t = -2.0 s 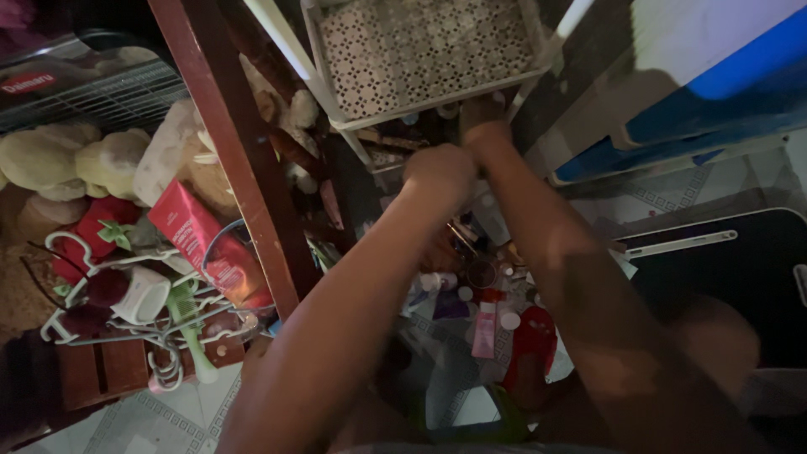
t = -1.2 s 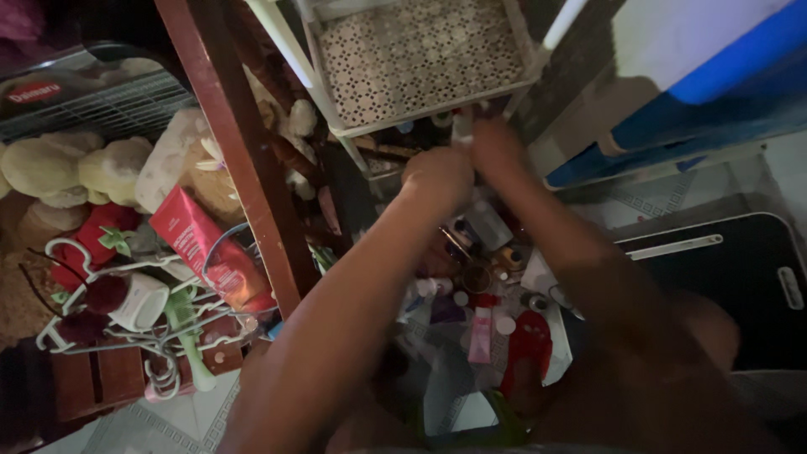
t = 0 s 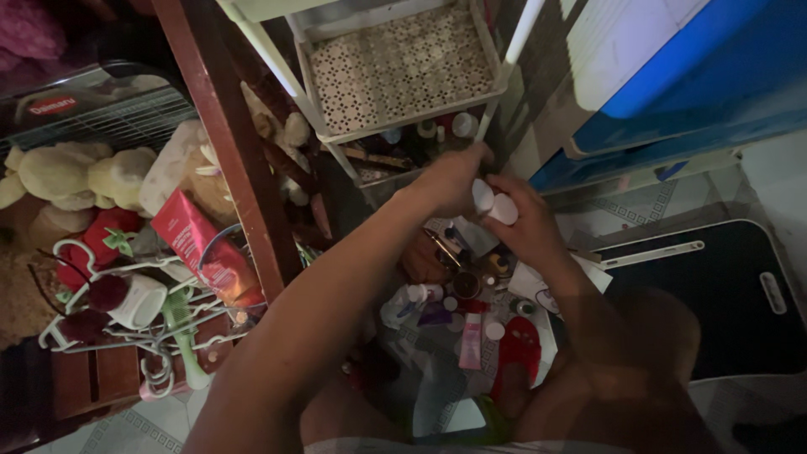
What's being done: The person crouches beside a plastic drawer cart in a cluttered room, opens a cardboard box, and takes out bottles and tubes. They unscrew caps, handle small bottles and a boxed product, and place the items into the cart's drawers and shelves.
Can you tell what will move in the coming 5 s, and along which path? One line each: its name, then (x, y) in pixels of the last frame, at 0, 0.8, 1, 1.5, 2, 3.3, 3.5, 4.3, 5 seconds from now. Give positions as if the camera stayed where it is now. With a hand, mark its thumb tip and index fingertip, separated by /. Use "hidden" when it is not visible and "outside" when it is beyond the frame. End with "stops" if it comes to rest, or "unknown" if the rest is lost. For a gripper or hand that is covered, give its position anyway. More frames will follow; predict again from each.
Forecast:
small white-lidded jar: (480, 195) (448, 262) stops
small white-lidded jar: (502, 209) hidden hidden hidden (462, 279) stops
dark green bottle with cream cap: (426, 130) (426, 130) (426, 130) (426, 130) hidden (483, 158) (496, 156) (490, 161) (491, 211)
small amber bottle with white label: hidden hidden hidden hidden hidden (491, 190) (502, 190) (501, 196) (494, 240)
left hand: (479, 221)/(487, 157) (440, 242)/(448, 228) (439, 240)/(452, 220) (437, 240)/(449, 224) (419, 154)/(416, 154) (470, 194)/(476, 153) (484, 196)/(485, 149) (479, 201)/(482, 161) (468, 236)/(476, 218)
right hand: (482, 221)/(491, 179) (456, 278)/(457, 248) (447, 276)/(457, 244) (451, 270)/(454, 248) (431, 149)/(434, 117) (508, 173)/(508, 124) (520, 166)/(527, 127) (514, 167)/(526, 143) (497, 215)/(493, 196)

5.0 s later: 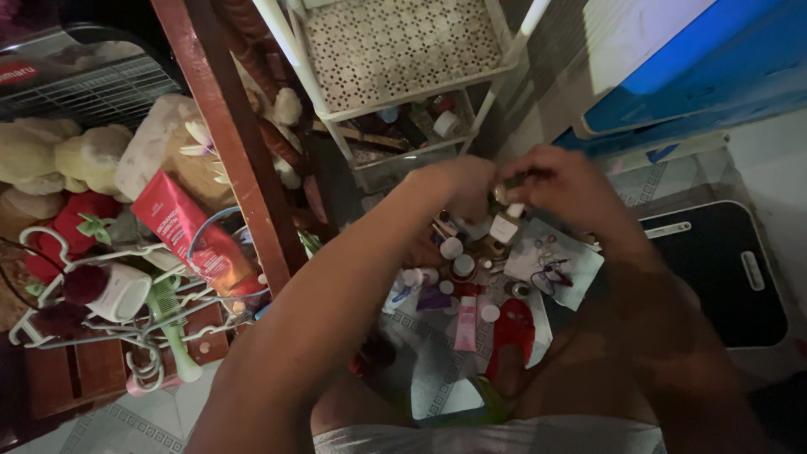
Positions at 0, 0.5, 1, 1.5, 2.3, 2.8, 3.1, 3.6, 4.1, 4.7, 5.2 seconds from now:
white plastic bottle: (445, 124) (445, 124) (445, 124) (445, 124) (445, 124) (445, 124) (436, 121) (425, 117) (481, 167) (453, 228) (455, 245)
left hand: (475, 221)/(482, 202) (482, 244)/(498, 230) (479, 252)/(476, 246) (475, 239)/(474, 236) (475, 238)/(476, 224) (407, 127)/(406, 126) (416, 131)/(413, 132) (437, 144)/(428, 133) (456, 195)/(459, 177) (447, 211)/(451, 195) (442, 202)/(448, 194)
right hand: (509, 200)/(504, 179) (496, 260)/(485, 247) (487, 269)/(485, 262) (486, 274)/(484, 270) (486, 239)/(492, 228) (452, 147)/(444, 122) (444, 134)/(439, 106) (446, 145)/(449, 115) (475, 193)/(483, 151) (454, 243)/(452, 211) (468, 263)/(457, 249)

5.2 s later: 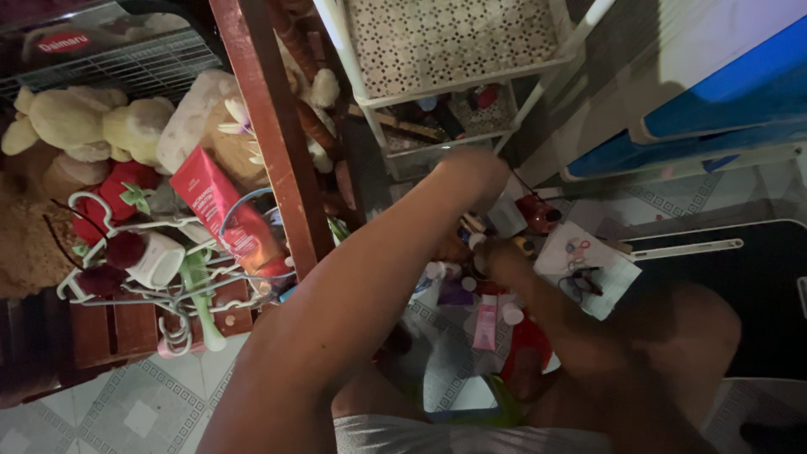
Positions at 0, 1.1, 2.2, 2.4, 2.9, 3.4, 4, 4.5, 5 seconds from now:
white plastic bottle: (479, 247) (492, 270) stops
amber pump bottle: hidden hidden (511, 128) (541, 144) (557, 170) (536, 184) (479, 208) (457, 217) (463, 218)
left hand: (471, 203)/(478, 195) (463, 136)/(466, 132) (493, 130)/(491, 107) (528, 153)/(527, 117) (538, 194)/(552, 139) (531, 188)/(522, 166) (477, 158)/(476, 156) (464, 173)/(469, 161) (458, 176)/(464, 166)
right hand: (489, 264)/(479, 249) (479, 110)/(487, 86) (551, 112)/(560, 79) (578, 94)/(598, 63) (578, 98)/(595, 77) (553, 137)/(565, 111) (462, 188)/(461, 172) (457, 209)/(459, 201) (470, 228)/(467, 224)

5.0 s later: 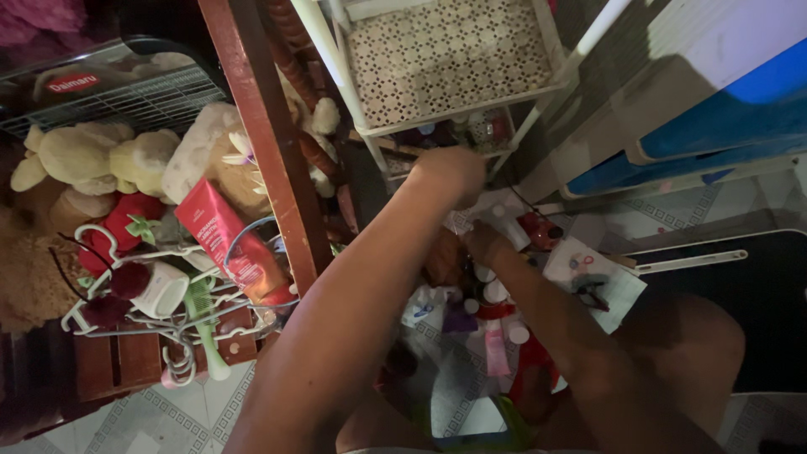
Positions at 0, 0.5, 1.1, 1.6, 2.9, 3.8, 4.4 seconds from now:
small green bottle with orange label: hidden hidden hidden (521, 169) (550, 206) (547, 209) (544, 213)
left hand: (458, 197)/(463, 187) (445, 181)/(440, 172) (444, 177)/(442, 168) (505, 193)/(509, 168) (525, 237)/(543, 209) (521, 243)/(538, 212) (519, 245)/(544, 215)
right hand: (472, 244)/(469, 240) (468, 207)/(461, 188) (469, 128)/(464, 105) (540, 154)/(541, 135) (573, 180)/(569, 164) (569, 183)/(565, 168) (564, 187)/(564, 172)

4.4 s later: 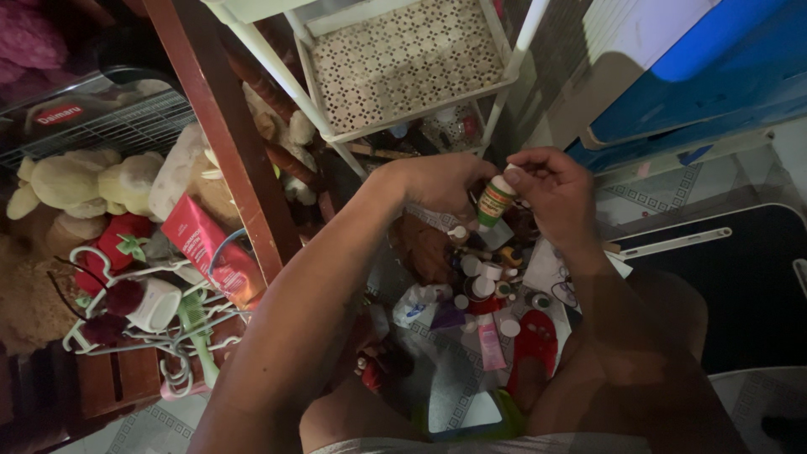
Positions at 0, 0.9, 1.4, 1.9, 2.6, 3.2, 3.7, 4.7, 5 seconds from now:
small green bottle with orange label: (496, 199) (481, 217) (479, 218) (465, 226) hidden hidden (444, 222) stops
black cylindrical bottle: hidden hidden hidden hidden (421, 135) (421, 135) (424, 136) (483, 187) (484, 188)
left hand: (474, 231)/(498, 202) (457, 212)/(479, 188) (455, 214)/(480, 187) (445, 216)/(458, 201) (433, 197)/(432, 185) (407, 164)/(408, 165) (413, 154)/(411, 155) (460, 177)/(481, 156) (461, 183)/(477, 155)
right hand: (513, 174)/(513, 160) (496, 191)/(491, 180) (494, 191)/(490, 182) (482, 206)/(480, 193) (432, 213)/(436, 197) (443, 194)/(442, 189) (427, 151)/(436, 126) (491, 189)/(494, 161) (496, 187)/(494, 161)

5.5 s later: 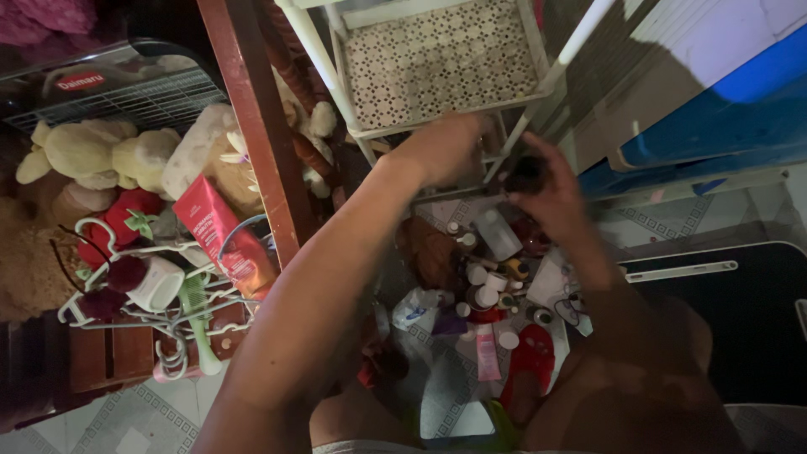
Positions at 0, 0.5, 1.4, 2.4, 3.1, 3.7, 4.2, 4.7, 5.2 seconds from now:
black cylindrical bottle: (525, 175) (464, 235) hidden hidden hidden hidden hidden hidden hidden
slim brown and gold box: (399, 146) (399, 146) hidden (454, 163) (540, 161) (550, 162) (558, 166) (565, 164) (568, 165)
left hand: (470, 177)/(484, 150) (459, 216)/(455, 207) (414, 158)/(415, 154) (419, 147)/(421, 145) (516, 141)/(515, 152) (536, 167)/(555, 144) (545, 159)/(549, 154) (554, 163)/(540, 162) (541, 178)/(560, 151)
right hand: (511, 199)/(524, 144) (460, 252)/(461, 211) (442, 167)/(437, 158) (516, 190)/(507, 189) (576, 183)/(579, 185) (571, 177)/(576, 176) (578, 176)/(583, 175) (582, 174)/(592, 174) (587, 178)/(597, 179)

